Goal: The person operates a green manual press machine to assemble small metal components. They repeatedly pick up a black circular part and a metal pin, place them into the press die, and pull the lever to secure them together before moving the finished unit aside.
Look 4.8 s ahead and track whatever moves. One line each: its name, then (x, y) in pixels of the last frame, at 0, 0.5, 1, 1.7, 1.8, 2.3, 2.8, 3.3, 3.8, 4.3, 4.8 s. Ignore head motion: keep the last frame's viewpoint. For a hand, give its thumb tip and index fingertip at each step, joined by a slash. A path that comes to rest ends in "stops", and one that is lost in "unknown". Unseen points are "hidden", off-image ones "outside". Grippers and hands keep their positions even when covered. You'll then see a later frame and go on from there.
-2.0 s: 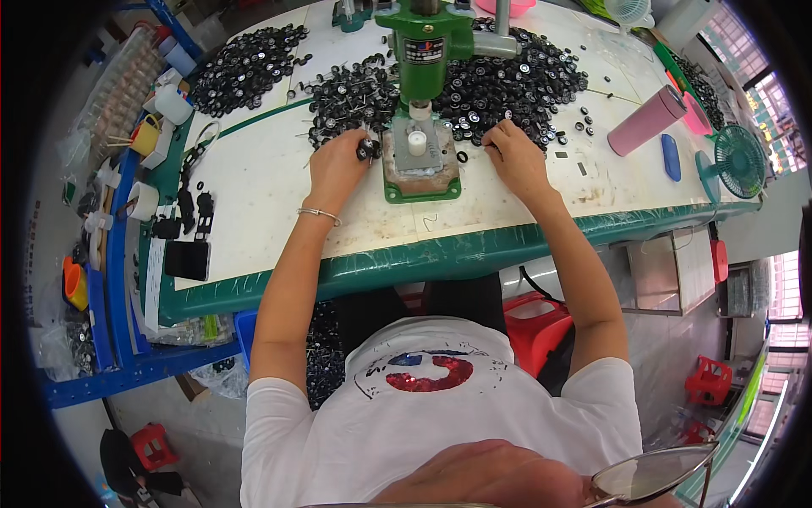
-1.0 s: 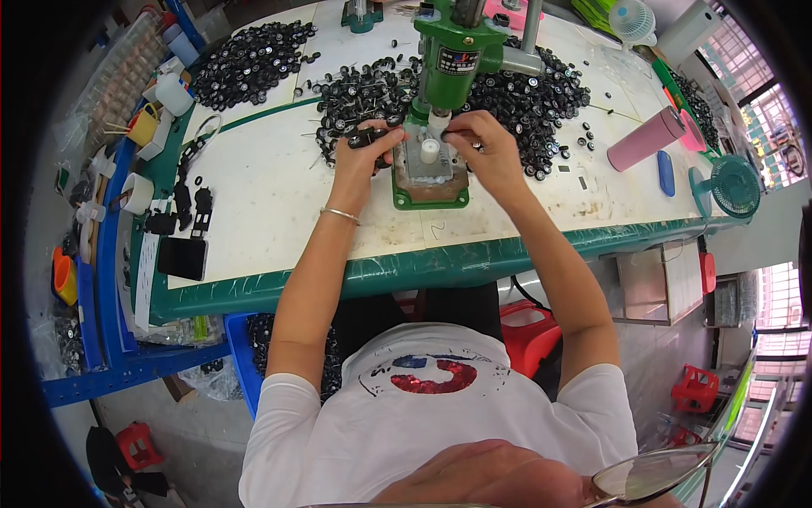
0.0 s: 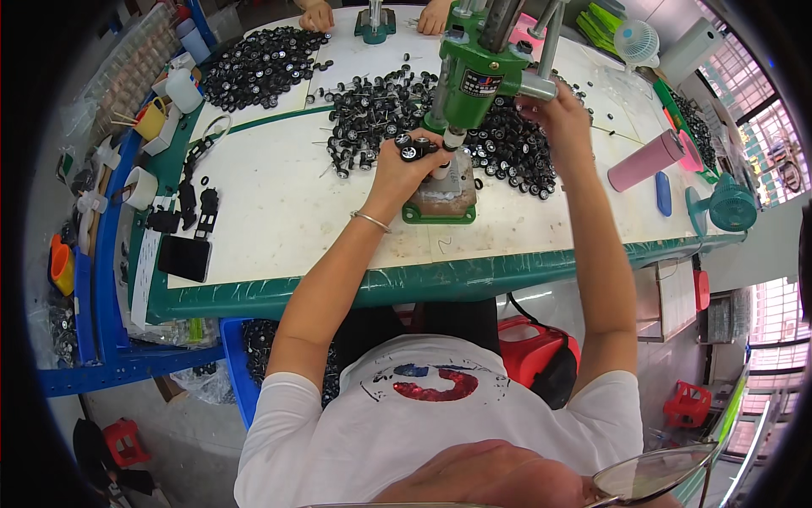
metal press lever with red knob: (552, 38) (548, 46) (547, 44) (567, 52) (572, 54) (565, 61) (586, 77) (569, 42) (552, 10) (555, 52) (555, 52)
bunch of black wheels on axles: (415, 147) (402, 138) (411, 145) (412, 150) (412, 151) (405, 152) (407, 155) (412, 145) (256, 281) hidden hidden
left hand: (450, 156)/(445, 150) (437, 143)/(432, 135) (448, 151)/(444, 145) (448, 155)/(444, 148) (448, 157)/(444, 150) (442, 155)/(436, 148) (445, 160)/(440, 148) (442, 147)/(440, 133) (274, 271)/(274, 267) (278, 329)/(273, 317) (367, 169)/(366, 162)
right hand: (531, 88)/(524, 76) outside outside outside/(628, 6) outside/(636, 12) outside (676, 42)/(652, 71) outside outside (547, 129)/(540, 128) (511, 204)/(515, 193)

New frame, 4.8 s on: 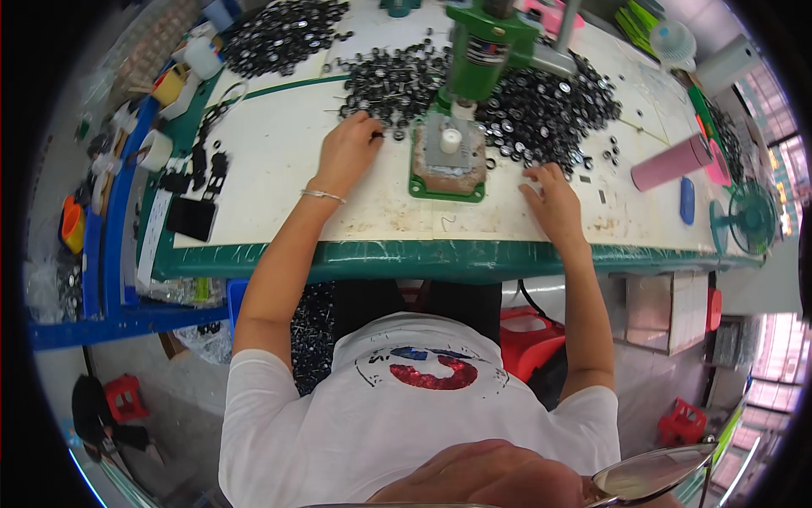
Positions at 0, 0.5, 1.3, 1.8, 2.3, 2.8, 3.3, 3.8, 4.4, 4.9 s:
bunch of black wheels on metal pins: hidden (397, 135) (397, 131) (390, 132) (384, 134) (400, 130) (409, 129) (418, 132) (434, 114) (449, 114)
small black wheel: hidden hidden hidden hidden hidden hidden (497, 149) (459, 129) (454, 133) (452, 135)
left hand: (379, 140)/(378, 132) (383, 139)/(385, 130) (399, 140)/(397, 132) (393, 141)/(390, 134) (387, 145)/(385, 139) (401, 139)/(397, 134) (409, 140)/(405, 134) (415, 143)/(411, 137) (431, 124)/(431, 116) (446, 125)/(446, 118)
right hand: (525, 188)/(530, 177) (494, 171)/(499, 162) (576, 185)/(577, 169) (523, 170)/(526, 154) (496, 198)/(491, 190) (519, 175)/(515, 163) (504, 156)/(503, 139) (467, 140)/(463, 125) (467, 139)/(465, 124) (462, 143)/(459, 124)

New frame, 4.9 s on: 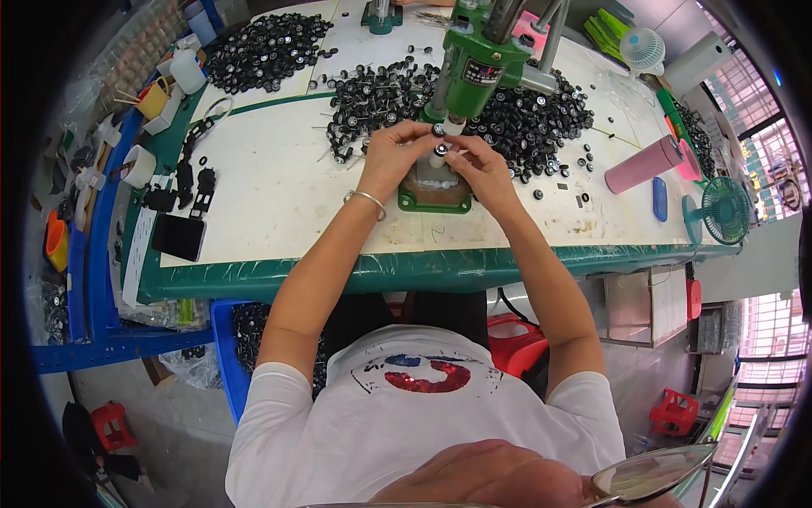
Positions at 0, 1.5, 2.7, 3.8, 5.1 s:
metal press lever with red knob: (554, 32) (625, 65) (558, 39) (558, 39) (563, 52)
bunch of black wheels on metal pins: (438, 130) (440, 141) (363, 155) (419, 142) (421, 138)
small black wheel: hidden hidden (507, 190) (445, 150) (441, 151)
left hand: (434, 141)/(434, 133) (446, 147)/(444, 134) (358, 157)/(359, 149) (444, 147)/(441, 142) (447, 143)/(447, 135)
right hand: (449, 157)/(446, 139) (668, 49)/(643, 60) (507, 198)/(510, 190) (451, 143)/(444, 142) outside

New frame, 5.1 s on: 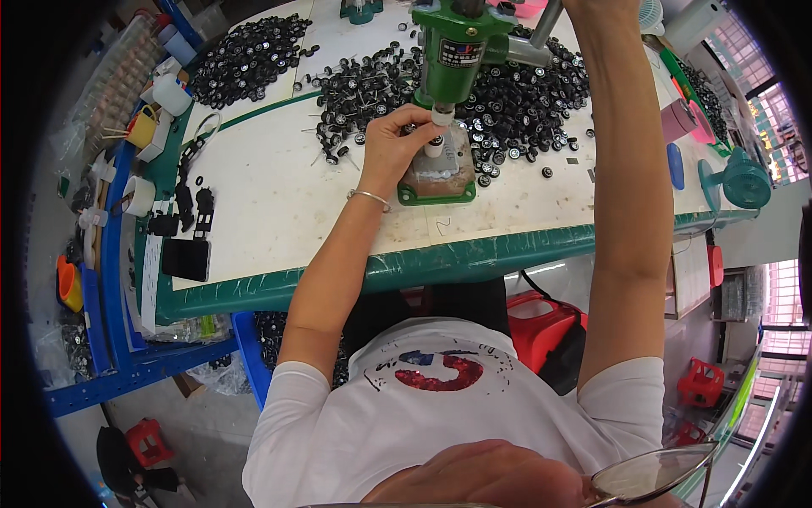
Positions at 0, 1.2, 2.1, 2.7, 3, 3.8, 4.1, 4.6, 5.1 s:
metal press lever with red knob: (549, 18) outside (539, 15) (539, 15) (539, 15) (539, 15) (529, 4) (548, 10) (599, 7)
bunch of black wheels on metal pins: (412, 128) (394, 120) (338, 150) (347, 143) (346, 137) (414, 123) stops
small black wheel: hidden hidden (494, 171) (480, 143) (433, 137) (434, 142) (434, 142) (434, 142) hidden
left hand: (440, 131)/(440, 122) (393, 113)/(396, 103) (345, 158)/(334, 153) (351, 150)/(341, 148) (367, 140)/(365, 134) (440, 129)/(437, 119) (447, 132)/(444, 120) (443, 134)/(439, 122) (447, 135)/(440, 114)

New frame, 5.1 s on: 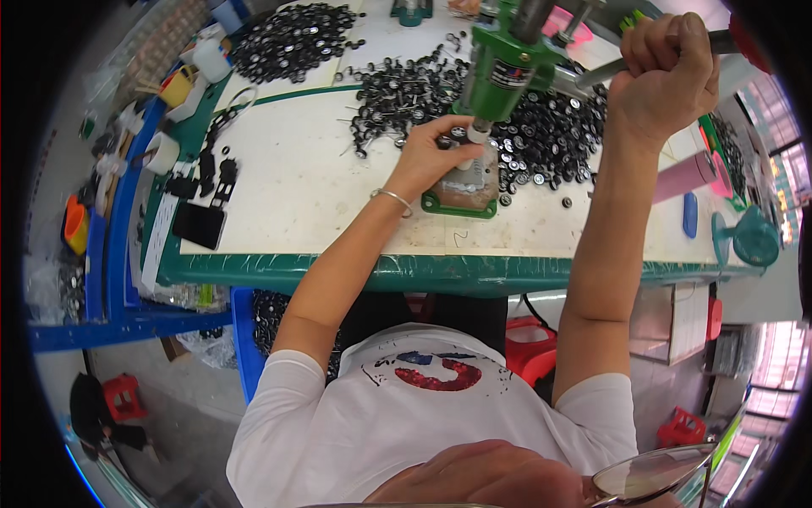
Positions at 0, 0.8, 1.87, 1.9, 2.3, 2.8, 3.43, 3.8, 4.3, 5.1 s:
metal press lever with red knob: (647, 57) (589, 55) (589, 55) (589, 55) (589, 55) (589, 55) (589, 55) (589, 55) (580, 42) (634, 60)
bunch of black wheels on metal pins: (450, 138) (350, 150) (347, 150) (346, 149) (349, 157) (359, 165) (429, 146) (456, 136) (451, 140) (446, 141)
small black wheel: hidden hidden (504, 196) (504, 196) (505, 201) (484, 149) (467, 154) stops
left hand: (479, 150)/(475, 129) (364, 156)/(366, 149) (363, 151)/(354, 148) (364, 151)/(354, 148) (351, 160)/(356, 150) (372, 169)/(374, 154) (457, 150)/(453, 142) (482, 145)/(479, 136) (481, 148)/(475, 137) (478, 151)/(477, 127)
right hand: (694, 21)/(675, 51) (593, 74)/(585, 75) (509, 201)/(512, 193) (509, 205)/(512, 195) (507, 209)/(509, 197) (488, 161)/(489, 145) (496, 141)/(497, 126) (613, 56)/(589, 50) outside (693, 21)/(679, 60)

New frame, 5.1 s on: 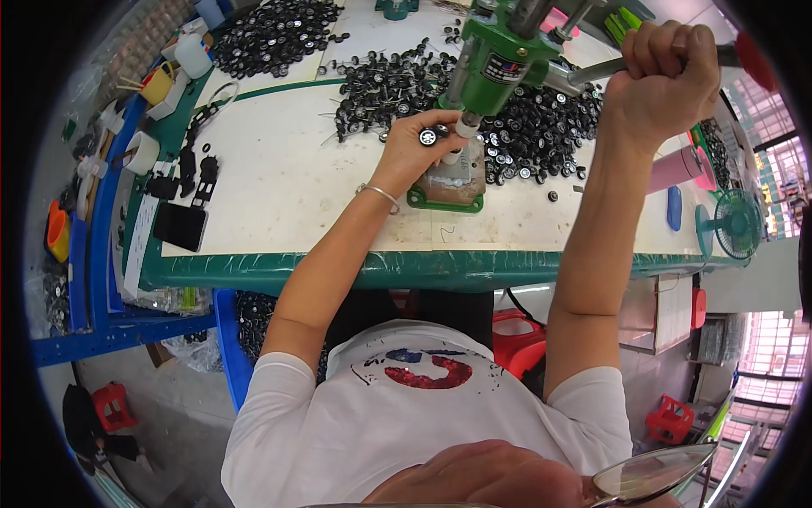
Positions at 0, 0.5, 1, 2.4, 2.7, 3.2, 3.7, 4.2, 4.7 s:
metal press lever with red knob: (647, 60) (589, 37) (581, 35) (581, 35) (581, 35) (583, 48) (654, 79) (587, 41) (570, 43)
bunch of black wheels on metal pins: (431, 135) (363, 118) (377, 138) (422, 129) (422, 132) (426, 131) (426, 135) (409, 122) (372, 142)
left hand: (463, 144)/(462, 120) (386, 119)/(378, 113) (380, 144)/(381, 130) (458, 137)/(454, 132) (462, 138)/(457, 134) (462, 139)/(457, 137) (462, 143)/(458, 139) (437, 125)/(436, 121) (396, 150)/(390, 150)
right hand: (692, 23)/(676, 60) outside (548, 136)/(546, 135) (523, 111)/(520, 96) outside outside (717, 58)/(686, 87) outside (595, 50)/(576, 55)

